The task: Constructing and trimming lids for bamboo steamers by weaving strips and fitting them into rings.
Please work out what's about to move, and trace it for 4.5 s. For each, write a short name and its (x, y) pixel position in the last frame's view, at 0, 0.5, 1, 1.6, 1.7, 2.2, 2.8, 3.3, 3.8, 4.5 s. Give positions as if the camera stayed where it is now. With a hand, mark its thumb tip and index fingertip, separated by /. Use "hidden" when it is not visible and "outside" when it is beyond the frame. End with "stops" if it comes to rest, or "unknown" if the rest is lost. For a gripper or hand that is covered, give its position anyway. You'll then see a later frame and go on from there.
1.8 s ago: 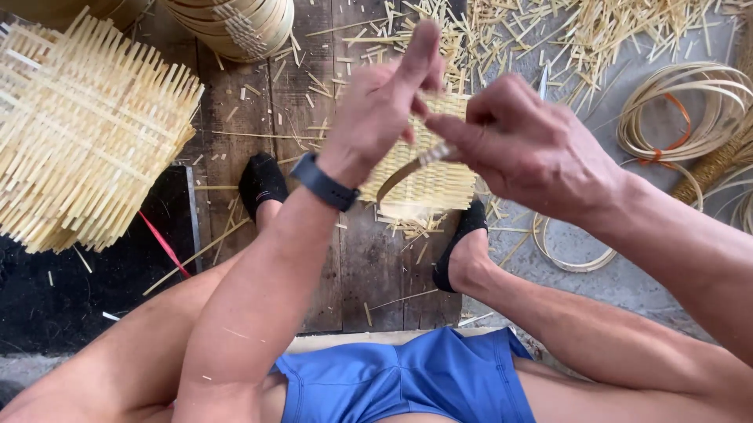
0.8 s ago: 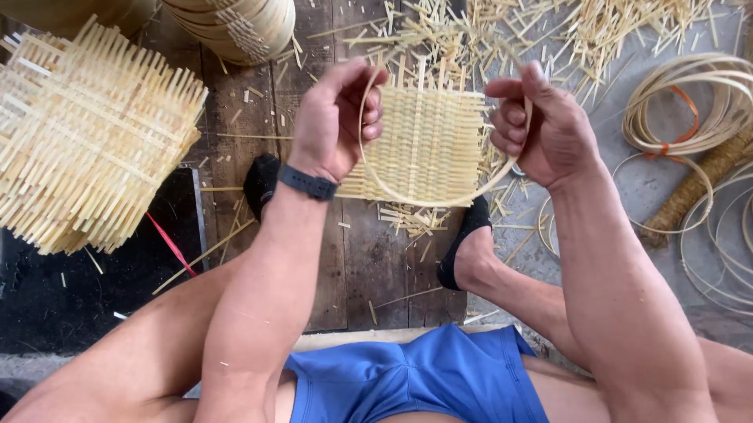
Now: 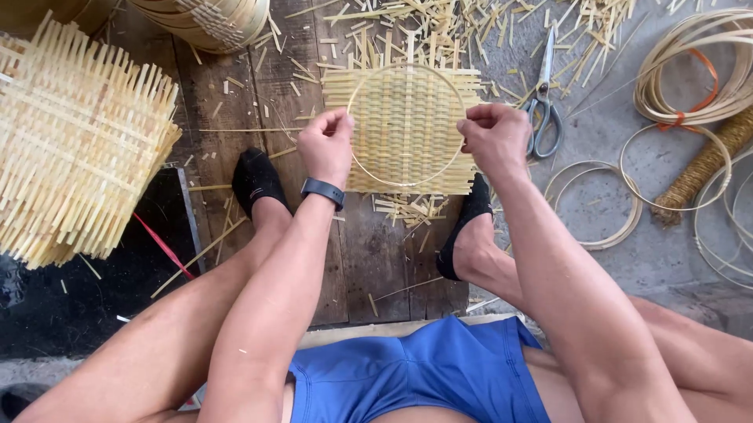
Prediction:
bamboo ring: (406, 125) (404, 136) (405, 140) (405, 139) (406, 142) (419, 129) (422, 128) (408, 128) (412, 130) (446, 84)
woven bamboo mat: (402, 129) (402, 129) (402, 129) (402, 129) (402, 129) (428, 114) (437, 92) (420, 100) (424, 106) (505, 60)
left hand: (349, 114)/(346, 112) (354, 136)/(346, 127) (354, 142)/(349, 133) (354, 142)/(347, 132) (355, 144)/(347, 137) (425, 73)/(421, 67) (419, 69)/(418, 73) (411, 70)/(395, 87) (387, 64)/(376, 108) (439, 113)/(424, 105)
right hand: (462, 122)/(470, 115) (458, 133)/(465, 127) (458, 136)/(466, 129) (460, 136)/(467, 129) (460, 141)/(466, 133) (411, 181)/(408, 198) (431, 73)/(431, 67) (445, 63)/(443, 82) (427, 63)/(434, 95) (627, 118)/(639, 115)

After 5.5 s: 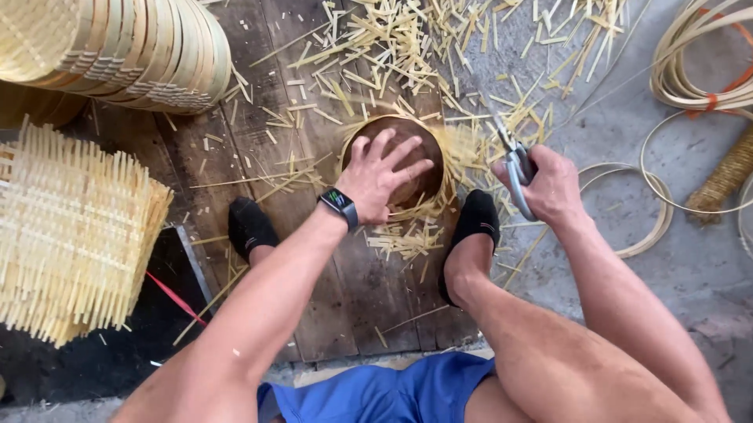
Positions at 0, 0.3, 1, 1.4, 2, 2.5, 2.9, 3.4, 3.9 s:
large metal scissors: (509, 147) (483, 138) (486, 134) (486, 128) (476, 133) (482, 133) (487, 135) (478, 126) (466, 125)
left hand: (388, 214)/(426, 158) (437, 181)/(375, 130) (404, 200)/(412, 134) (398, 189)/(414, 134) (432, 182)/(383, 121) (421, 188)/(405, 122) (433, 177)/(375, 128) (429, 173)/(381, 127) (413, 197)/(409, 132)
right hand: (495, 172)/(528, 175) (487, 163)/(519, 132) (518, 143)/(528, 136) (509, 143)/(525, 136) (504, 149)/(515, 136) (488, 154)/(521, 130) (490, 157)/(526, 131) (485, 152)/(519, 124) (474, 151)/(507, 117)

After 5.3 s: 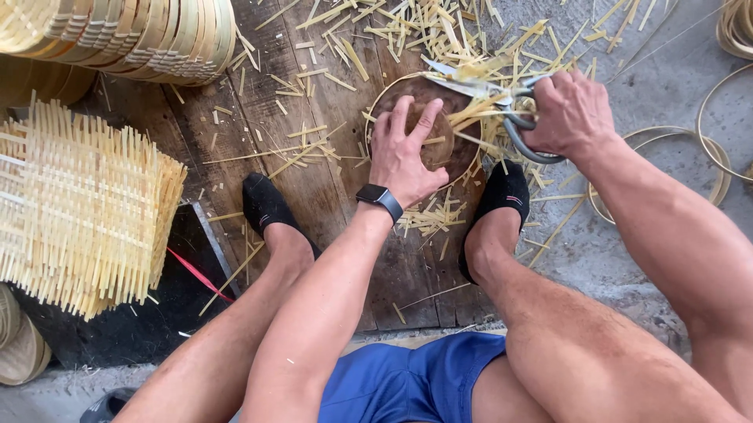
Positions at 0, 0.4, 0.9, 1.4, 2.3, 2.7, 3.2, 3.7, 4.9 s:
bamboo ring: (422, 132) (422, 135) (421, 136) (439, 143) (436, 154) (433, 144) (424, 131) (399, 131) (416, 144)
round dark wooden mold: (422, 133) (422, 135) (421, 136) (439, 148) (436, 155) (432, 145) (424, 131) (400, 132) (418, 141)
large metal scissors: (504, 100) (503, 96) (568, 76) (569, 77) (569, 77) (569, 77) (569, 77) (571, 110) (536, 125)
left hand: (441, 170)/(437, 98) (419, 178)/(449, 118) (444, 151)/(397, 110) (447, 83)/(436, 87) (396, 143)/(383, 142) (417, 192)/(417, 182) (409, 182)/(411, 178) (414, 179)/(417, 93) (454, 158)/(416, 92)
right hand: (520, 125)/(551, 103) (508, 125)/(549, 85) (555, 116)/(607, 91) (478, 118)/(483, 108) (488, 145)/(491, 150) (474, 172)/(468, 176) (492, 152)/(485, 162) (570, 151)/(586, 139) (531, 151)/(554, 149)

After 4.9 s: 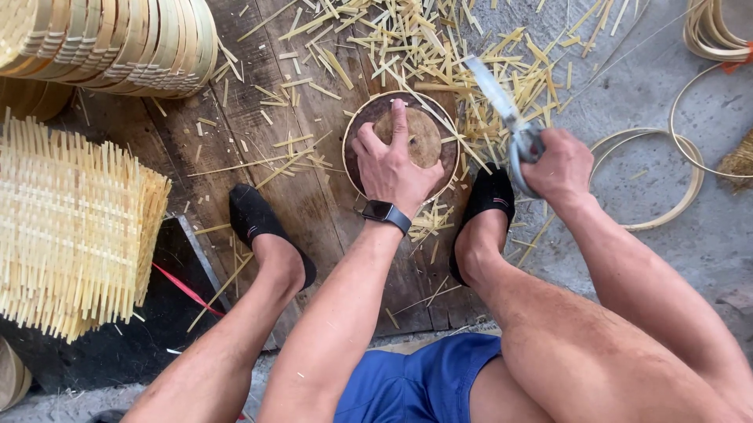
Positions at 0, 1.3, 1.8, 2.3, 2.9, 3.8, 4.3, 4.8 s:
bamboo ring: (400, 148) (425, 138) (365, 148) (359, 139) outside hidden hidden hidden
woven bamboo mat: hidden hidden (365, 148) (359, 139) outside hidden hidden hidden
round dark wooden mold: (401, 146) (429, 145) (542, 95) (546, 123) (544, 126) (415, 121) (347, 150) (347, 150)
large metal scissors: (515, 127) (555, 101) stops
woven bamboo mat: (56, 223) (56, 223) (56, 223) (56, 223) (56, 223) (56, 223) (56, 223) (18, 185)
left hand: (438, 161)/(398, 97) (395, 120)/(393, 99) (305, 129)/(324, 151) (401, 183)/(401, 162) outside (376, 122)/(360, 115) (186, 195)/(74, 157) (10, 249)/(15, 235)
right hand: (512, 152)/(534, 149) (427, 161)/(459, 112) (536, 109)/(578, 73) (518, 129)/(550, 82) (517, 134)/(557, 82) (508, 79)/(461, 75) (447, 127)/(443, 125) (455, 133)/(450, 136)

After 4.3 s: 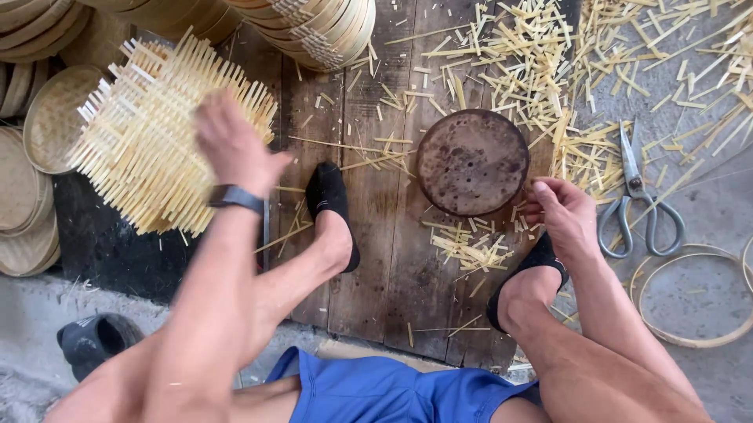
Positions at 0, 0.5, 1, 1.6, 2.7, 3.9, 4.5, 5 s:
woven bamboo mat: (171, 132) (164, 92) (414, 124) (480, 165) stops
bamboo ring: (694, 295) (694, 295) (694, 295) (694, 295) (716, 298) (502, 299) (491, 197) (487, 187)
left hand: (292, 153)/(231, 87) (143, 140)/(151, 130) (372, 187)/(390, 163) (422, 165)/(417, 154) (356, 136)/(325, 118) (465, 102)/(514, 190) (412, 107)/(451, 146) (437, 100)/(425, 134)
right hand: (539, 183)/(533, 181) (541, 191)/(533, 192) (584, 172)/(551, 177) (523, 177)/(531, 164) (651, 325)/(653, 327) (513, 221)/(479, 197) (589, 94)/(583, 92) (598, 113)/(597, 159)

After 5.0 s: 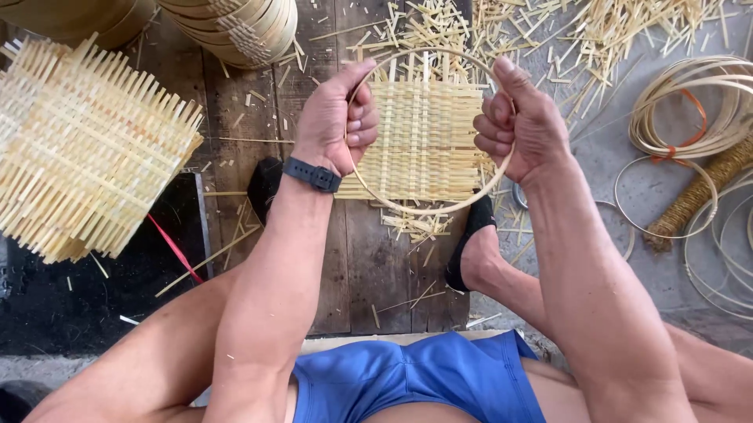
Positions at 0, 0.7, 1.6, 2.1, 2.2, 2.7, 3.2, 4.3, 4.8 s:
woven bamboo mat: (412, 139) (412, 139) (412, 139) (412, 139) (412, 139) (420, 132) (417, 128) (410, 137) (409, 96)
bamboo ring: (431, 130) (401, 136) (402, 146) (401, 147) (405, 147) (418, 128) (420, 110) (417, 125) (422, 88)
left hand: (366, 60)/(359, 95) (350, 133)/(347, 124) (351, 146)/(345, 142) (349, 151)/(344, 145) (352, 153)/(346, 147) (417, 78)/(413, 76) (405, 78)/(405, 83) (385, 67)/(377, 114) (406, 78)/(387, 61)
right hand: (504, 61)/(507, 103) (454, 134)/(459, 120) (452, 134)/(457, 126) (452, 141)/(455, 133) (456, 145)/(462, 138) (408, 189)/(408, 206) (421, 80)/(419, 78) (411, 71)/(427, 94) (590, 58)/(607, 56)

